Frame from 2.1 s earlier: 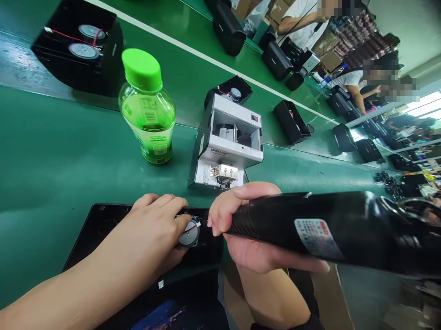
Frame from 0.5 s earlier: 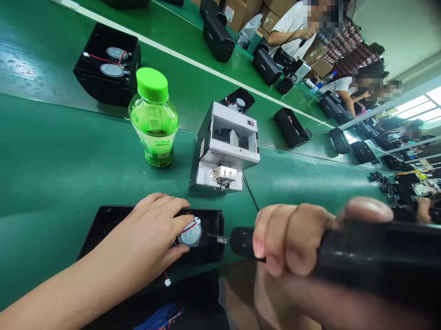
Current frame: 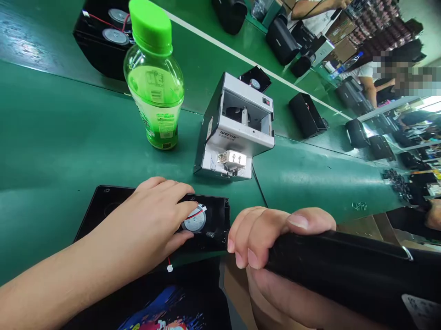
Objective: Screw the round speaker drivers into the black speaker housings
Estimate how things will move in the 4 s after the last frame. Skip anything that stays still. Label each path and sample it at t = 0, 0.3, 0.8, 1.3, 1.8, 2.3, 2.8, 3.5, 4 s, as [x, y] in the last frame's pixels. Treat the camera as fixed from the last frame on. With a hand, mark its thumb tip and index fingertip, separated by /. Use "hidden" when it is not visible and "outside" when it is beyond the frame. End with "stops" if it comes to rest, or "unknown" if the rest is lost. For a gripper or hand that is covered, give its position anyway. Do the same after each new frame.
black electric screwdriver: [345, 273] [322, 274] outside hidden hidden hidden hidden hidden hidden
black speaker housing with drivers: [131, 215] [133, 213] [139, 221] [150, 222] [155, 229] [156, 228] [158, 226] [161, 222] [161, 223]
left hand: [182, 225]/[194, 215] [182, 226]/[192, 218] [183, 225]/[193, 216] [176, 229]/[195, 228] [189, 262]/[194, 245] [194, 264]/[201, 241] unknown
right hand: [329, 248]/[293, 231] [301, 256]/[269, 247] [267, 290]/[246, 284] unknown

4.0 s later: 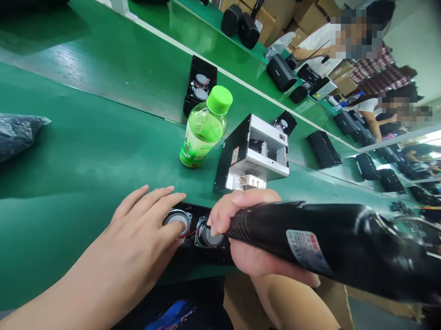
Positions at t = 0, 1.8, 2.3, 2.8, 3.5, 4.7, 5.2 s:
black electric screwdriver: [317, 238] [277, 302] outside hidden [381, 240] [287, 205] [355, 212]
left hand: [175, 229]/[182, 235] [177, 231]/[185, 224] [173, 234]/[185, 225] [159, 226]/[178, 215] [163, 227]/[178, 219] [163, 229]/[183, 222] [166, 230]/[182, 225]
right hand: [289, 262]/[230, 202] [254, 280]/[224, 294] unknown

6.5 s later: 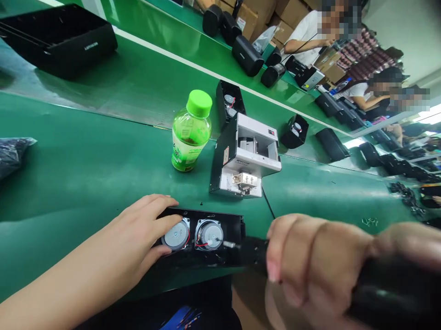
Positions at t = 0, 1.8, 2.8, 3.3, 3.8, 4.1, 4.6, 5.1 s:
black electric screwdriver: [372, 284] hidden [272, 223] [252, 232] [265, 232] [390, 237] [387, 168] hidden
black speaker housing with drivers: [187, 238] [178, 242] [208, 248] [204, 246] stops
left hand: [164, 235]/[182, 227] [146, 250]/[147, 196] [184, 278]/[183, 208] [187, 284]/[186, 210] [186, 278]/[184, 209] [180, 271]/[181, 209] [177, 267]/[177, 209] [187, 278]/[184, 207]

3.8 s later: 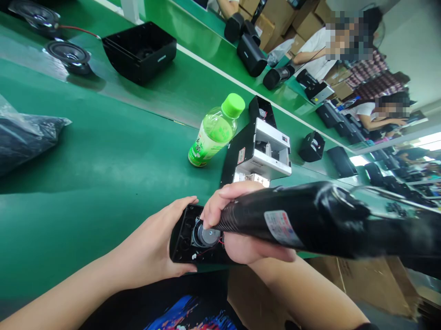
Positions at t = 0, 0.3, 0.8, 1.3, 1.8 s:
black electric screwdriver: [289, 218] [398, 223] [394, 177] [321, 300] [261, 281]
left hand: [192, 266]/[196, 201] [184, 261]/[192, 202] [182, 257]/[189, 201] [192, 267]/[196, 200] [196, 271]/[200, 199]

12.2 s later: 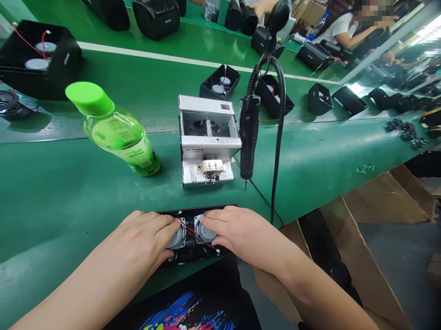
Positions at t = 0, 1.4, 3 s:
black electric screwdriver: [249, 136] hidden [296, 197]
black speaker housing: [187, 238] [180, 237] [167, 244]
left hand: [162, 241]/[180, 233] [194, 239]/[200, 223] [186, 233]/[199, 225]

